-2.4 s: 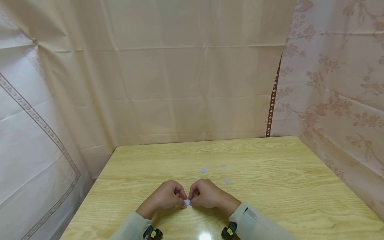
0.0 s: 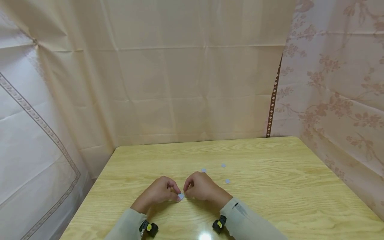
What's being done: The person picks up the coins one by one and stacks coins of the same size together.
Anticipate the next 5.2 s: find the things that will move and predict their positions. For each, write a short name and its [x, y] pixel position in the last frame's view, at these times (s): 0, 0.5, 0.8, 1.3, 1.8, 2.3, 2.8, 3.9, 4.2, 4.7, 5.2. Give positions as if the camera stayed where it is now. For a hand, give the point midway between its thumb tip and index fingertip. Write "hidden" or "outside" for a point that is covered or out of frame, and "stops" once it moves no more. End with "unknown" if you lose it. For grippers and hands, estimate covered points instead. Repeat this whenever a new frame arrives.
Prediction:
right hand: [186, 193] [190, 189] [194, 185] [200, 179] [203, 178] [204, 182] stops

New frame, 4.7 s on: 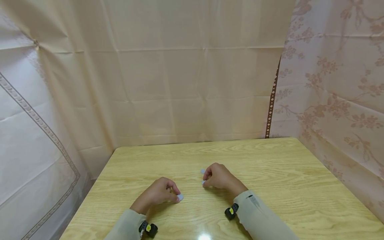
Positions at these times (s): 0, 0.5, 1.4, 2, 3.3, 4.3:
medium silver coin: [203, 183] [204, 182] [201, 184] [202, 185] [200, 189] [202, 195]
right hand: [204, 184] [204, 184] [202, 184] [203, 182] [202, 186] [203, 193]

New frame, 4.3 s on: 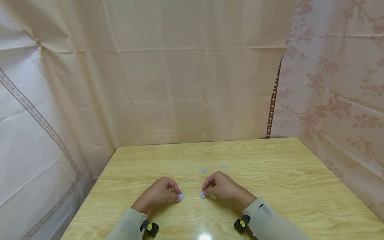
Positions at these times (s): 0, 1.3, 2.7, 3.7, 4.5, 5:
left hand: [181, 197] [181, 197] [181, 197] [186, 179] [202, 172] [205, 171]

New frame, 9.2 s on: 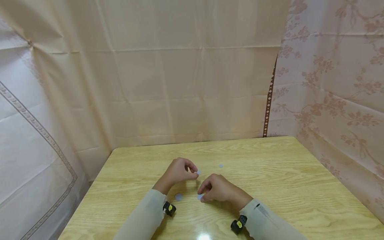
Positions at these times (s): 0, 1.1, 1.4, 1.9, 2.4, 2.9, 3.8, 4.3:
medium silver coin: [198, 173] [198, 184] [198, 186] [198, 190] [198, 195] stops
left hand: [197, 174] [197, 185] [197, 187] [197, 192] [197, 196] stops

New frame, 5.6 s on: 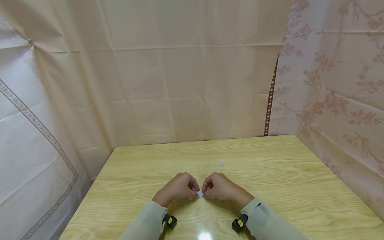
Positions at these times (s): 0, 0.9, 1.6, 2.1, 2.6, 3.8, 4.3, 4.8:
right hand: [205, 195] [205, 195] [209, 184] [214, 179] [221, 174] [226, 179] stops

